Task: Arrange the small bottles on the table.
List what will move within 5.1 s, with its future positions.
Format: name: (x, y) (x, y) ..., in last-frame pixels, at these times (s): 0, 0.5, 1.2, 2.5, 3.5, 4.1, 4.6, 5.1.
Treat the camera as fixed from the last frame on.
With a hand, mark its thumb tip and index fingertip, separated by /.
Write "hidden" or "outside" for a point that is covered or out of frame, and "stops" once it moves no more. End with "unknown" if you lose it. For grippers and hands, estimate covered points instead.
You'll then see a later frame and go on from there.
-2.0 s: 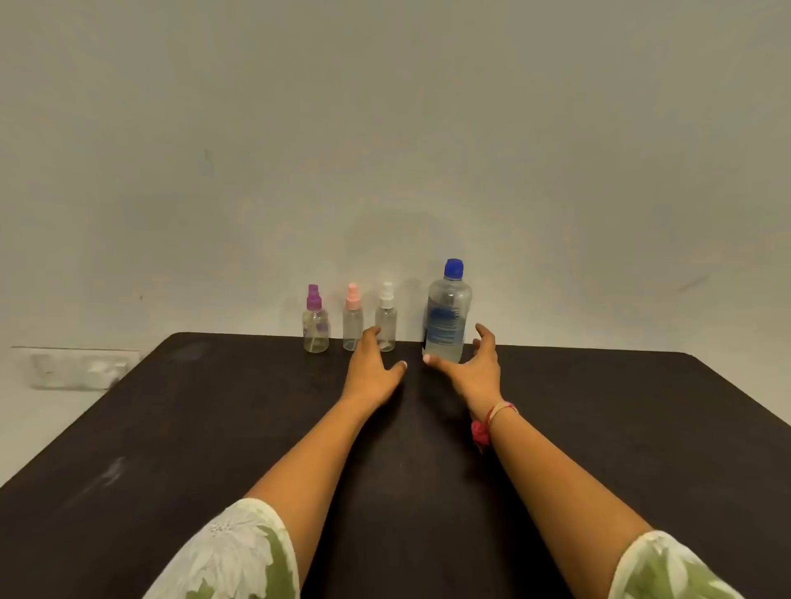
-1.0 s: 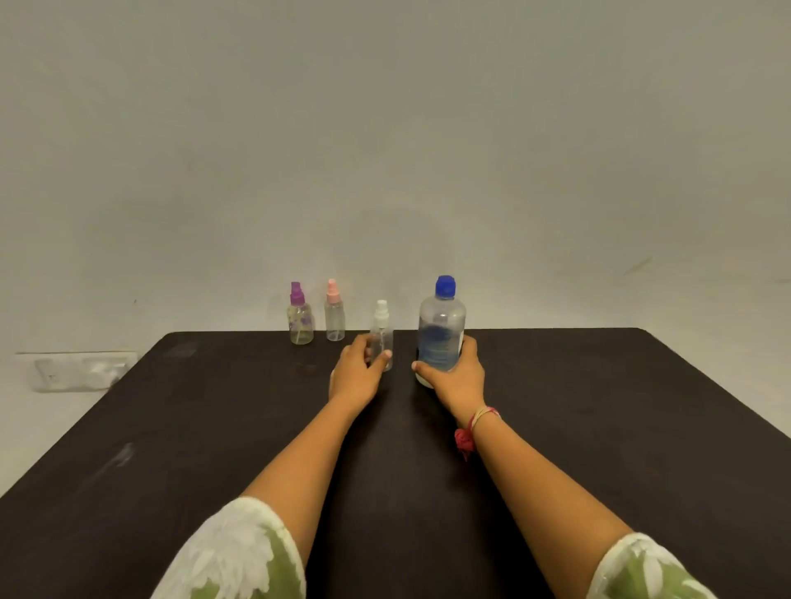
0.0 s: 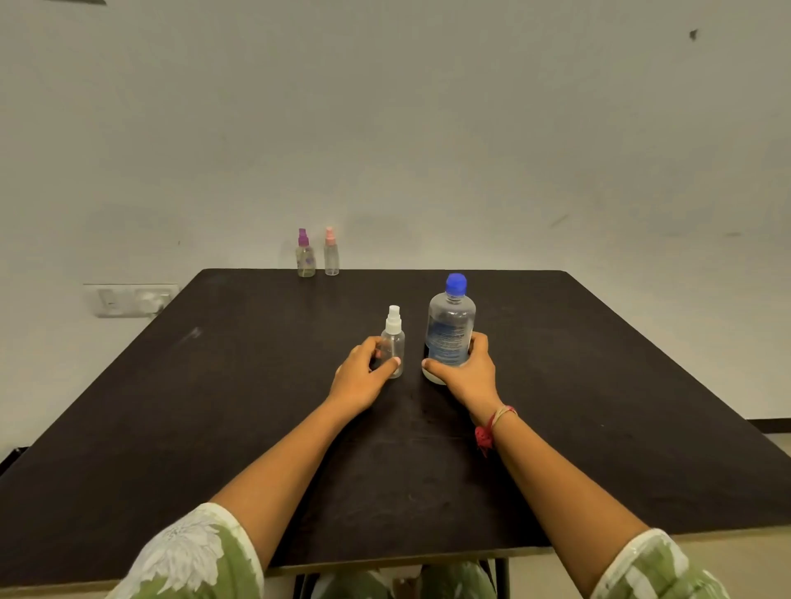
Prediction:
small spray bottle with pink cap: (331, 253) (331, 253) (331, 253) (331, 253) (330, 250) (315, 268) (308, 310) (317, 343)
small spray bottle with purple cap: (305, 256) (305, 256) (305, 256) (305, 256) (307, 252) (292, 271) (282, 313) (287, 341)
left hand: (397, 359)/(392, 344) (406, 371)/(387, 350) (399, 372)/(387, 352) (301, 327)/(282, 308) (316, 265)/(299, 260) (300, 284)/(284, 284) (292, 332)/(276, 328) (299, 362)/(283, 355)
right hand: (423, 361)/(456, 336) (421, 364)/(463, 323) (429, 365)/(468, 326) (305, 333)/(312, 318) (321, 264)/(343, 254) (309, 284)/(325, 280) (300, 330)/(316, 321) (303, 364)/(327, 340)

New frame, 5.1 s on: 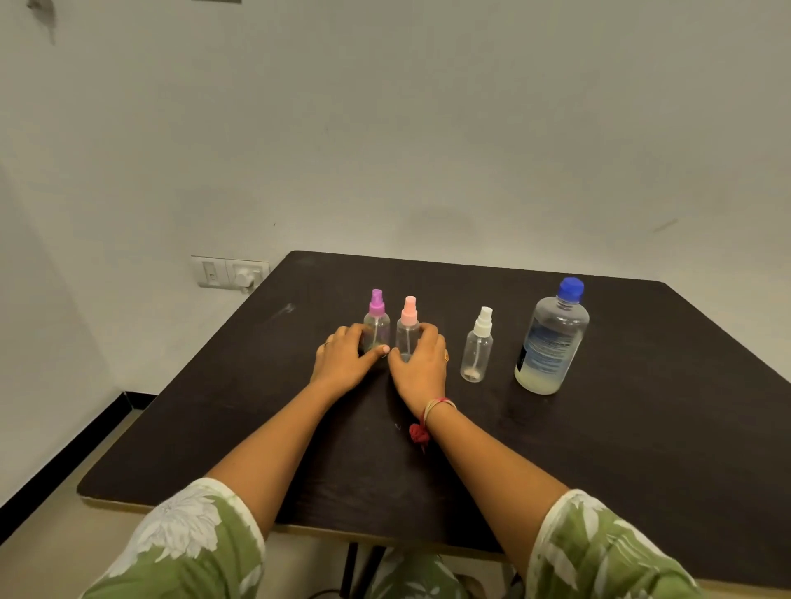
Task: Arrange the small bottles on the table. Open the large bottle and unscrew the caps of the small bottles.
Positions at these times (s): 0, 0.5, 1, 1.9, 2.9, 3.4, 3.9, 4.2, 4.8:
large clear bottle with blue label: (551, 342) (551, 342) (551, 342) (551, 342) (551, 345) (543, 361) (517, 369) (513, 369) (510, 373)
blue bottle cap: (570, 289) (570, 289) (570, 289) (570, 289) (567, 293) (557, 310) (528, 320) stops
small spray bottle with pink cap: (408, 329) (413, 334) (414, 336) (423, 337) stops
left hand: (386, 345)/(369, 337) (390, 358)/(370, 340) (388, 357)/(369, 347) (396, 391)/(372, 352) (538, 402)/(514, 345) (541, 418)/(503, 349) (540, 418)/(502, 360) stops
right hand: (391, 348)/(414, 327) (403, 360)/(421, 333) (406, 359)/(421, 341) (406, 387)/(438, 353) (521, 361)/(559, 339) (518, 371)/(553, 353) (527, 357)/(562, 324) (509, 321)/(532, 310) (517, 316)/(524, 306)

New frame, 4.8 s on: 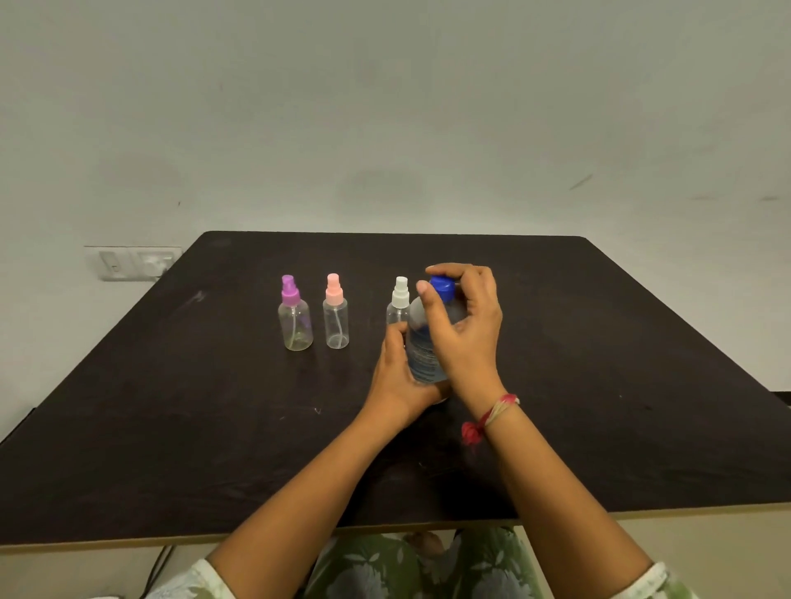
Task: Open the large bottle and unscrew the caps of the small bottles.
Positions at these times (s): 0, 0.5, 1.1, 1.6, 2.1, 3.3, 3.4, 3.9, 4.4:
large clear bottle with blue label: (429, 341) (429, 341) (429, 341) (428, 340) (429, 340) (437, 339) (437, 338) (436, 337) (452, 331)
blue bottle cap: (441, 289) (442, 288) (443, 288) (442, 287) (442, 286) (518, 282) (521, 316) (521, 340) (524, 342)
left hand: (462, 383)/(419, 333) (461, 380)/(421, 334) (461, 379)/(421, 334) (462, 380)/(420, 333) (461, 377)/(420, 334) (464, 384)/(422, 331) (463, 384)/(421, 331) (465, 386)/(420, 333) (479, 376)/(431, 327)
right hand: (424, 283)/(431, 272) (423, 283)/(439, 278) (425, 284)/(434, 272) (419, 283)/(438, 276) (416, 280)/(428, 270) (502, 289)/(525, 276) (512, 322)/(524, 304) (512, 346)/(527, 332) (513, 323)/(540, 306)

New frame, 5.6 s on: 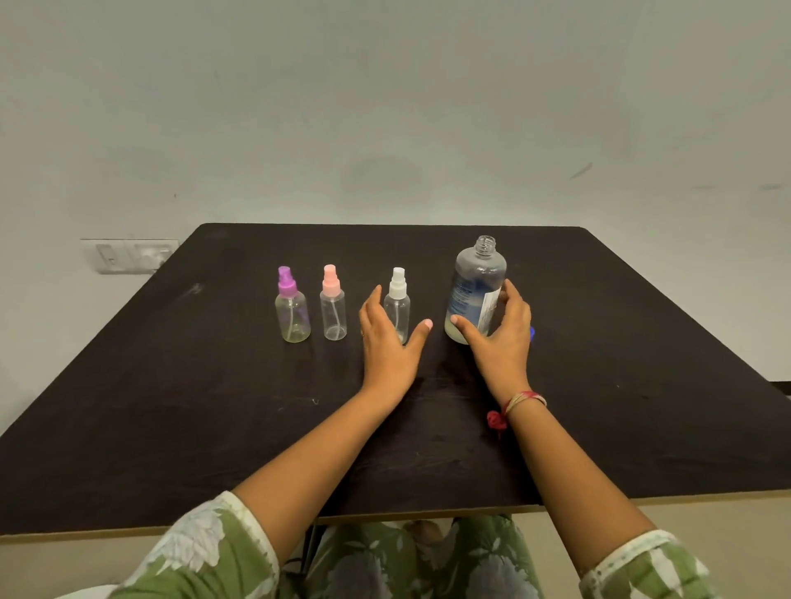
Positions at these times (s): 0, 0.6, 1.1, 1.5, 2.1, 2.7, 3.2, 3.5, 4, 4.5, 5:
small clear bottle for white sprayer: (398, 314) (406, 323) (408, 339) stops
white spray cap with tube: (398, 283) (407, 293) (415, 305) (415, 308) (413, 306) stops
left hand: (428, 320)/(378, 285) (419, 324)/(399, 305) (415, 343)/(408, 322) stops
right hand: (454, 318)/(503, 282) (417, 322)/(432, 298) (400, 312)/(421, 302) (398, 318)/(415, 297) (399, 317)/(417, 304) (409, 314)/(422, 290) (409, 313)/(412, 287) (401, 315)/(418, 302) (403, 314)/(421, 276) (408, 313)/(411, 303) (403, 312)/(410, 301)

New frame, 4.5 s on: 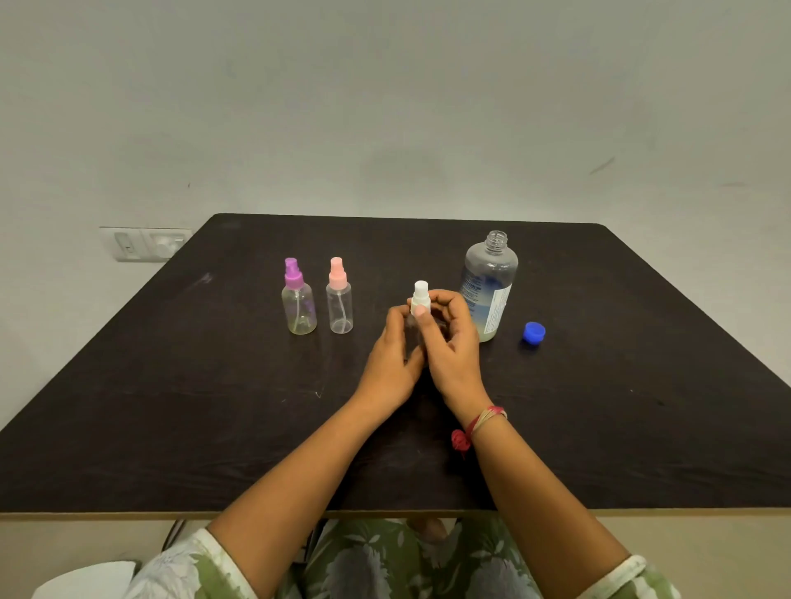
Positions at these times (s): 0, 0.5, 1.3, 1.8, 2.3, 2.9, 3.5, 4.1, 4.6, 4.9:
small clear bottle for white sprayer: (414, 335) (413, 334) (416, 333) (415, 335) (414, 333) (411, 330) (408, 324) (414, 321) (408, 316) (408, 316)
white spray cap with tube: (420, 296) (421, 296) (420, 301) (420, 301) (475, 261) (501, 288) (453, 327) (449, 344) (434, 348) (432, 352)
left hand: (424, 341)/(417, 314) (422, 339)/(417, 314) (429, 337)/(421, 313) (429, 337)/(422, 313) (438, 334)/(419, 310) (438, 333)/(417, 310) (426, 331)/(411, 302) (424, 338)/(411, 312) (421, 348)/(389, 306) (379, 345)/(360, 310)
right hand: (416, 309)/(420, 298) (412, 308)/(419, 297) (403, 316)/(437, 271) (404, 313)/(422, 277) (461, 267)/(481, 245) (482, 283)/(507, 279) (446, 330)/(451, 322) (443, 341)/(450, 338) (441, 334)/(450, 323) (436, 330)/(431, 326)

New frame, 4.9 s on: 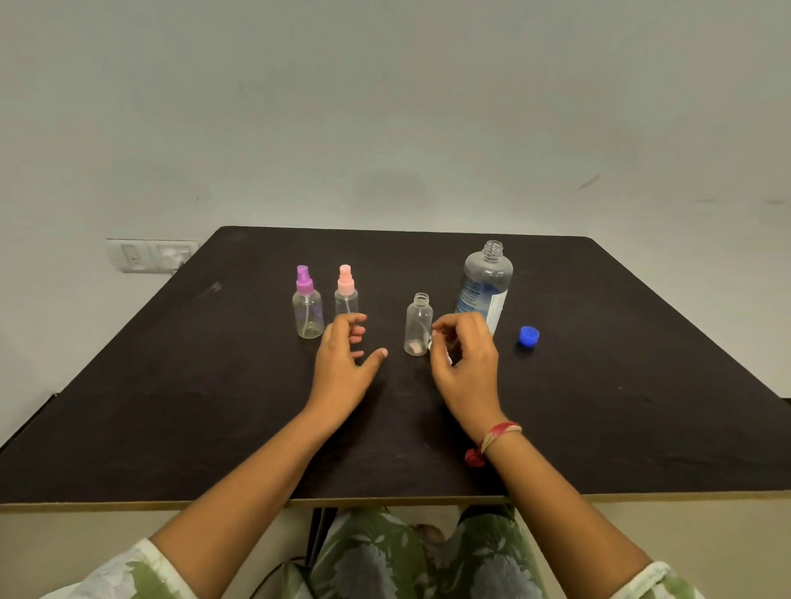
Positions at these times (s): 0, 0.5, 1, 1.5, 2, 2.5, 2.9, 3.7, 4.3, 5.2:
small spray bottle with pink cap: (346, 298) (346, 298) (343, 302) (351, 323) (366, 337) (378, 350) stops
left hand: (384, 350)/(365, 317) (343, 331)/(330, 316) (342, 331)/(328, 316) (358, 335)/(327, 310) (380, 352)/(369, 331) (386, 363)/(380, 342) (384, 366)/(381, 340) stops
right hand: (440, 334)/(435, 331) (345, 335)/(373, 294) (338, 322)/(355, 290) (351, 346)/(362, 321) (368, 363)/(370, 322) (367, 337)/(382, 324) (368, 339)/(380, 325) (365, 338)/(374, 309) (362, 340)/(380, 311) (368, 340)/(373, 312)

